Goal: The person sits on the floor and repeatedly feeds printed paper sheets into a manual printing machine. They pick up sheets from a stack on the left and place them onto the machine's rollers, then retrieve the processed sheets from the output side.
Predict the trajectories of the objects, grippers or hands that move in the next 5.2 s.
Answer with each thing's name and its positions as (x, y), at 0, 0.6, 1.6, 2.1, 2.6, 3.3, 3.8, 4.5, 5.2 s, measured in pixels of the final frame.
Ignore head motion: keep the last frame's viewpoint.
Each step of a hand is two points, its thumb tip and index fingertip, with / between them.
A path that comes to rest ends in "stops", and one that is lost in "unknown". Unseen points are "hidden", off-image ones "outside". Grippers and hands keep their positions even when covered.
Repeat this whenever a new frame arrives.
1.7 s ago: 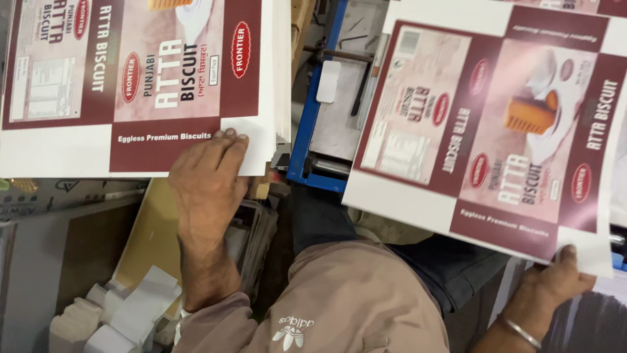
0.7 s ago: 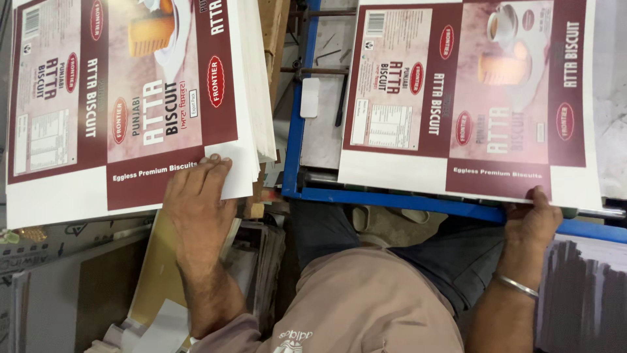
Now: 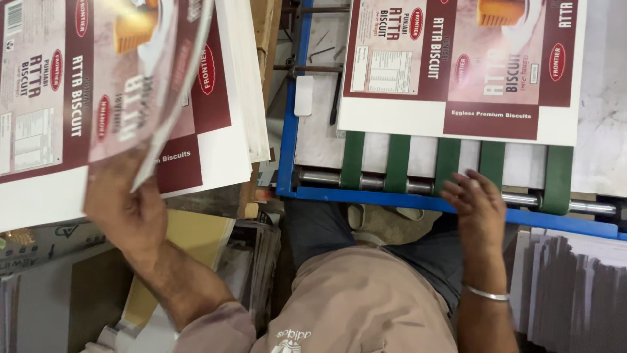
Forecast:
printed biscuit carton sheet: (98, 88) (281, 108) (453, 130) (463, 86) (457, 54) (457, 54) (457, 54) hidden hidden
printed biscuit carton sheet: (206, 123) (206, 123) (206, 123) (206, 123) (106, 88) (213, 118) (397, 88) (451, 130) (461, 86)
left hand: (159, 172)/(154, 147) (318, 244)/(309, 201) (215, 176)/(220, 147) (218, 183)/(220, 150) (203, 191)/(193, 154) (346, 216)/(338, 172) (243, 203)/(218, 168) (206, 177)/(206, 157) (213, 187)/(208, 161)
right hand: (475, 181)/(469, 171) (456, 154)/(459, 136) (561, 241)/(568, 225) (560, 184)/(565, 174) (503, 193)/(495, 186) (363, 195)/(352, 165) (522, 164)/(536, 149) (553, 239)/(565, 220) (525, 180)/(525, 176)

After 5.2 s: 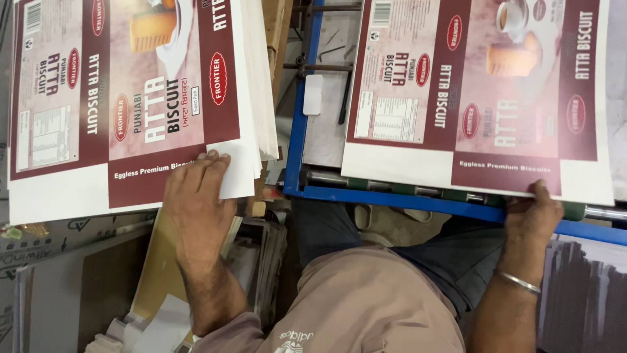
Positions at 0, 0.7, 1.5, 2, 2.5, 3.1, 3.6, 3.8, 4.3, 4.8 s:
printed biscuit carton sheet: (480, 83) (492, 40) (492, 40) (492, 40) hidden hidden hidden hidden hidden hidden
printed biscuit carton sheet: (127, 88) (121, 96) (345, 114) (461, 107) (460, 117) (447, 69) stops
printed biscuit carton sheet: hidden (90, 111) (90, 111) (90, 111) (90, 111) (90, 111) (93, 120) (80, 132) (264, 134) (467, 92)
left hand: (229, 184)/(225, 157) (179, 180)/(176, 150) (281, 245)/(264, 207) (213, 179)/(211, 158) (213, 185)/(211, 162) (223, 189)/(209, 168) (172, 185)/(172, 160) (195, 184)/(185, 156) (296, 241)/(282, 198) (215, 174)/(214, 149)
right hand: (543, 181)/(543, 177) (490, 187)/(482, 177) (497, 164)/(506, 147) (580, 210)/(586, 199) (578, 226)/(588, 210) (532, 181)/(525, 175) (473, 189)/(464, 179) (431, 187)/(420, 168) (466, 161)/(469, 142) (578, 193)/(591, 181)

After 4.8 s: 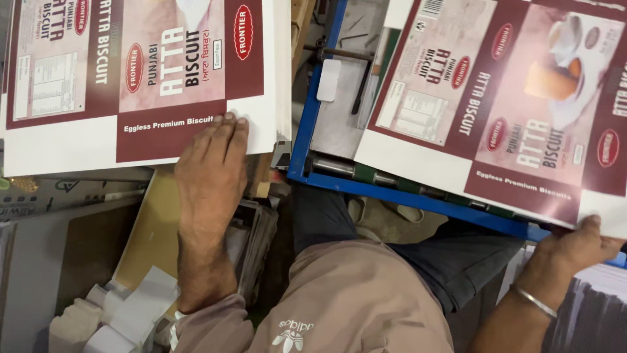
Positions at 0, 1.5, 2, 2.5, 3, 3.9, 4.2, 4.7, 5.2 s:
printed biscuit carton sheet: (505, 98) (481, 62) (481, 62) (481, 62) (481, 62) hidden hidden hidden hidden
printed biscuit carton sheet: (137, 59) (144, 57) (63, 85) (325, 94) (498, 97) (517, 89) (523, 51) stops
printed biscuit carton sheet: hidden hidden (142, 59) (142, 59) (142, 59) (142, 59) (142, 59) (121, 52) (288, 83)
left hand: (239, 148)/(242, 122) (226, 163)/(224, 133) (138, 124)/(140, 113) (322, 234)/(312, 196) (226, 164)/(226, 134) (229, 156)/(221, 133) (231, 161)/(217, 136) (180, 158)/(176, 131) (338, 219)/(327, 170)
right hand: (593, 215)/(608, 206) (531, 214)/(527, 206) (445, 176)/(439, 161) (490, 155)/(498, 133) (598, 206)/(610, 203) (571, 203)/(578, 204) (563, 196)/(556, 192) (495, 176)/(490, 167) (432, 164)/(435, 143)

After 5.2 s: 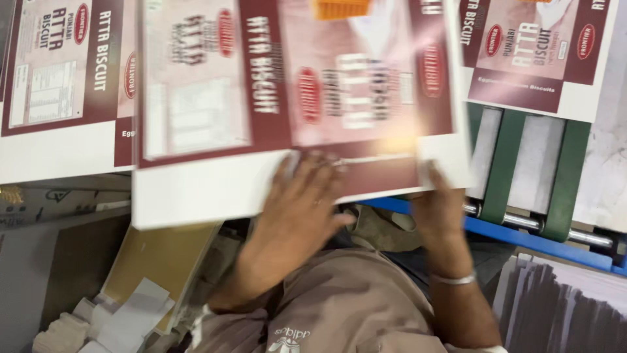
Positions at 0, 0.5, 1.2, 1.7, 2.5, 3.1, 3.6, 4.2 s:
printed biscuit carton sheet: (299, 88) (484, 93) (475, 128) (488, 93) (496, 53) (496, 53) hidden hidden
printed biscuit carton sheet: (69, 74) (69, 74) (69, 74) (69, 74) (218, 70) (444, 93) (483, 121) (485, 117)
left hand: (349, 218)/(338, 170) (238, 149)/(235, 125) (231, 159)/(233, 136) (235, 169)/(234, 137) (289, 165)/(287, 139) (270, 176)/(257, 140) (237, 151)/(239, 127) (234, 150)/(234, 125)
right hand: (435, 166)/(437, 146) (576, 197)/(594, 191) (568, 242)/(574, 233) (532, 202)/(528, 197) (414, 190)/(407, 165) (549, 184)/(566, 174) (565, 233)/(577, 229) (563, 232)/(572, 226)

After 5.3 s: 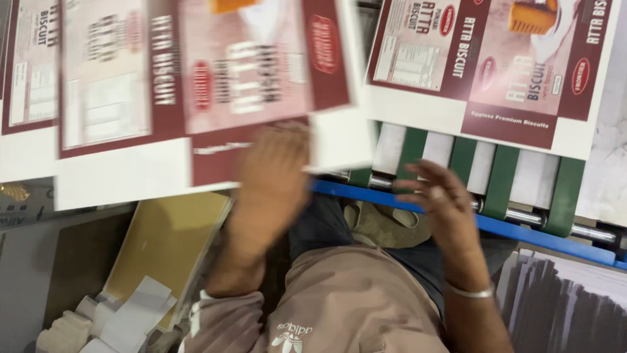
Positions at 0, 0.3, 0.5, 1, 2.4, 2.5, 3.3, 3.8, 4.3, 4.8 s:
printed biscuit carton sheet: (206, 74) (285, 79) (370, 96) (492, 97) (507, 56) (507, 56) (507, 56) (507, 56) hidden hidden
printed biscuit carton sheet: (27, 78) (27, 78) (27, 78) (27, 78) (27, 78) (134, 57) (324, 98) (497, 91) (476, 143) (485, 112)
left hand: (299, 169)/(302, 141) (355, 219)/(345, 172) (295, 205)/(280, 164) (230, 138)/(235, 122) (221, 171)/(219, 129) (197, 158)/(200, 123) (301, 255)/(295, 208) (226, 141)/(230, 116) (235, 158)/(229, 126) (245, 160)/(230, 131)
right hand: (436, 187)/(425, 166) (428, 165)/(431, 141) (508, 161)/(519, 144) (579, 209)/(592, 197) (546, 206)/(542, 199) (537, 204)/(534, 197) (491, 164)/(495, 144) (593, 204)/(610, 201) (567, 265)/(576, 249) (584, 218)/(591, 213)

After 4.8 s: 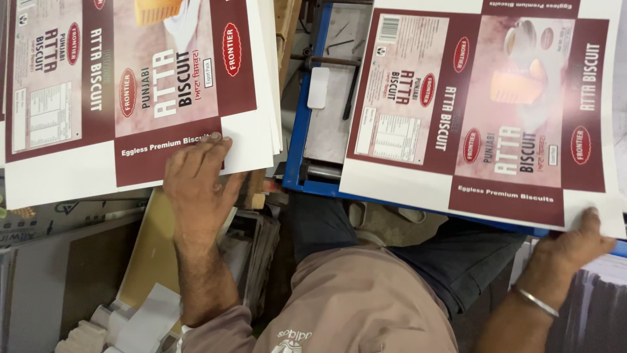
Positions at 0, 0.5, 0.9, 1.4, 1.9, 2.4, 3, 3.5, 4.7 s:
printed biscuit carton sheet: (485, 108) (483, 64) (483, 64) (483, 64) (483, 64) hidden hidden hidden hidden
printed biscuit carton sheet: (132, 78) (132, 78) (97, 93) (321, 94) (483, 85) (475, 141) (486, 107) (488, 60) (488, 60)
printed biscuit carton sheet: hidden hidden (125, 80) (125, 80) (125, 80) (125, 80) (125, 80) (125, 80) (101, 88)
left hand: (244, 168)/(227, 140) (225, 169)/(208, 139) (173, 143)/(166, 123) (316, 215)/(302, 177) (231, 156)/(231, 136) (231, 165)/(223, 136) (227, 166)/(222, 141) (227, 171)/(223, 143) (167, 162)/(156, 141)
right hand: (592, 210)/(599, 204) (509, 199)/(499, 190) (465, 186)/(457, 173) (466, 159)/(474, 142) (579, 185)/(595, 182) (562, 247)/(572, 234) (558, 197)/(565, 190) (329, 306)/(302, 292) (337, 235)/(314, 218)

